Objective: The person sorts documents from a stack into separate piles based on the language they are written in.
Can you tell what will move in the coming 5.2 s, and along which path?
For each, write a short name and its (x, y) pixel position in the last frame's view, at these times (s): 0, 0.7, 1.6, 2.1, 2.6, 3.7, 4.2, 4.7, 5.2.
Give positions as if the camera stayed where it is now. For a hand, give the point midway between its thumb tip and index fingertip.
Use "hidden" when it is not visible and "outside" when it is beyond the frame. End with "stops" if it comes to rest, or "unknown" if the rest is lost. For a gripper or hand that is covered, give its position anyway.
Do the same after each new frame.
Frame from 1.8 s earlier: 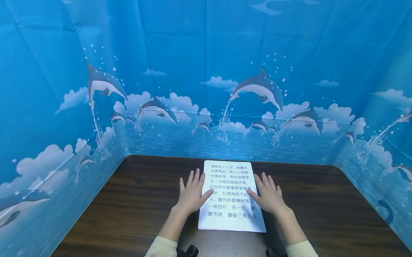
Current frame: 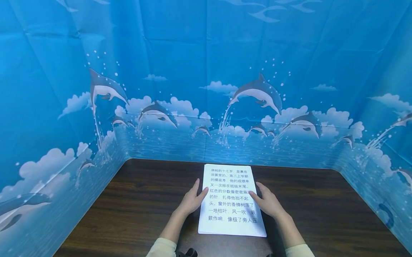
left hand: (198, 184) (196, 185) (196, 188) (197, 189) (196, 193) (200, 198) stops
right hand: (250, 188) (251, 190) (257, 193) (257, 192) (254, 195) (254, 197) (255, 196) stops

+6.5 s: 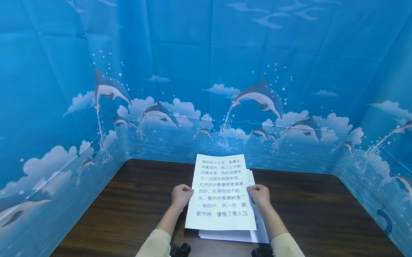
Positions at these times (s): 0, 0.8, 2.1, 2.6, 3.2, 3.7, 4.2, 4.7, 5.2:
white sheet with Chinese text: (220, 191) (207, 189) (184, 192) (180, 194) (173, 194) (170, 196) (169, 199) (169, 202) (170, 202)
left hand: (188, 192) (174, 190) (150, 193) (145, 194) (137, 194) (134, 196) (132, 200) stops
right hand: (245, 189) (231, 190) (209, 194) (204, 196) (197, 195) (193, 196) (192, 199) (191, 201) (191, 203)

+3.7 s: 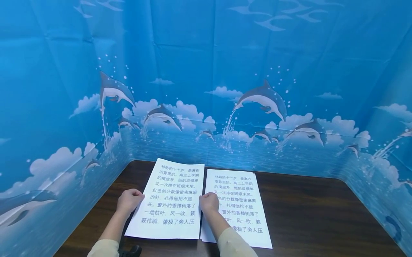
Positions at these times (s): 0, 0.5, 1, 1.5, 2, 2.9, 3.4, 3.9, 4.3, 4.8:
left hand: (137, 197) (135, 201) (136, 203) (137, 203) (136, 202) (134, 200) (139, 192) (151, 186) (165, 183) (174, 184)
right hand: (196, 199) (194, 201) (193, 204) (193, 205) (193, 203) (199, 198) (208, 192) (220, 186) (228, 183) (235, 184)

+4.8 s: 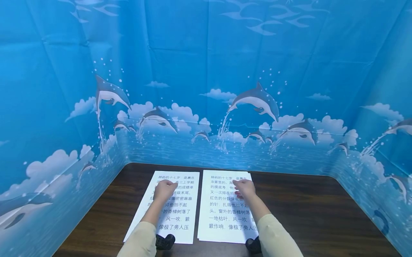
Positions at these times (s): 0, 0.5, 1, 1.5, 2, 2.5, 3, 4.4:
left hand: (170, 185) (179, 187) (188, 191) (194, 194) (196, 195) (197, 195) (195, 195) (198, 199)
right hand: (231, 184) (240, 186) (247, 190) (252, 194) (254, 197) (253, 196) (254, 195) (250, 199)

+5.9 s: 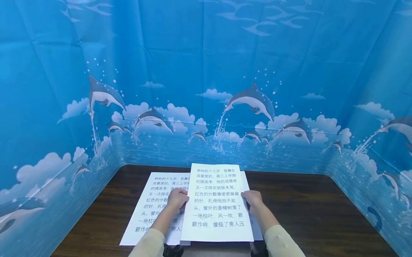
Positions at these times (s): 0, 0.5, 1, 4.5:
white sheet with Chinese text: (216, 201) (209, 201) (201, 202) (168, 212)
left hand: (184, 197) (177, 197) (169, 199) (131, 211)

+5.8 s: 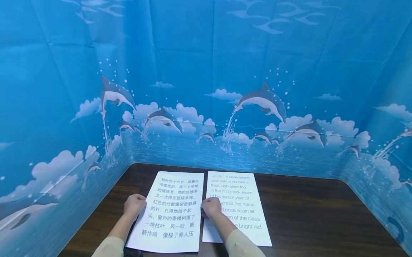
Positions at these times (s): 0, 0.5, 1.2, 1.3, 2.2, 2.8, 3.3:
left hand: (139, 203) (138, 202) (138, 201) (138, 200) (152, 196) (167, 194) (178, 193)
right hand: (197, 205) (196, 204) (196, 204) (197, 203) (207, 199) (219, 196) (232, 194)

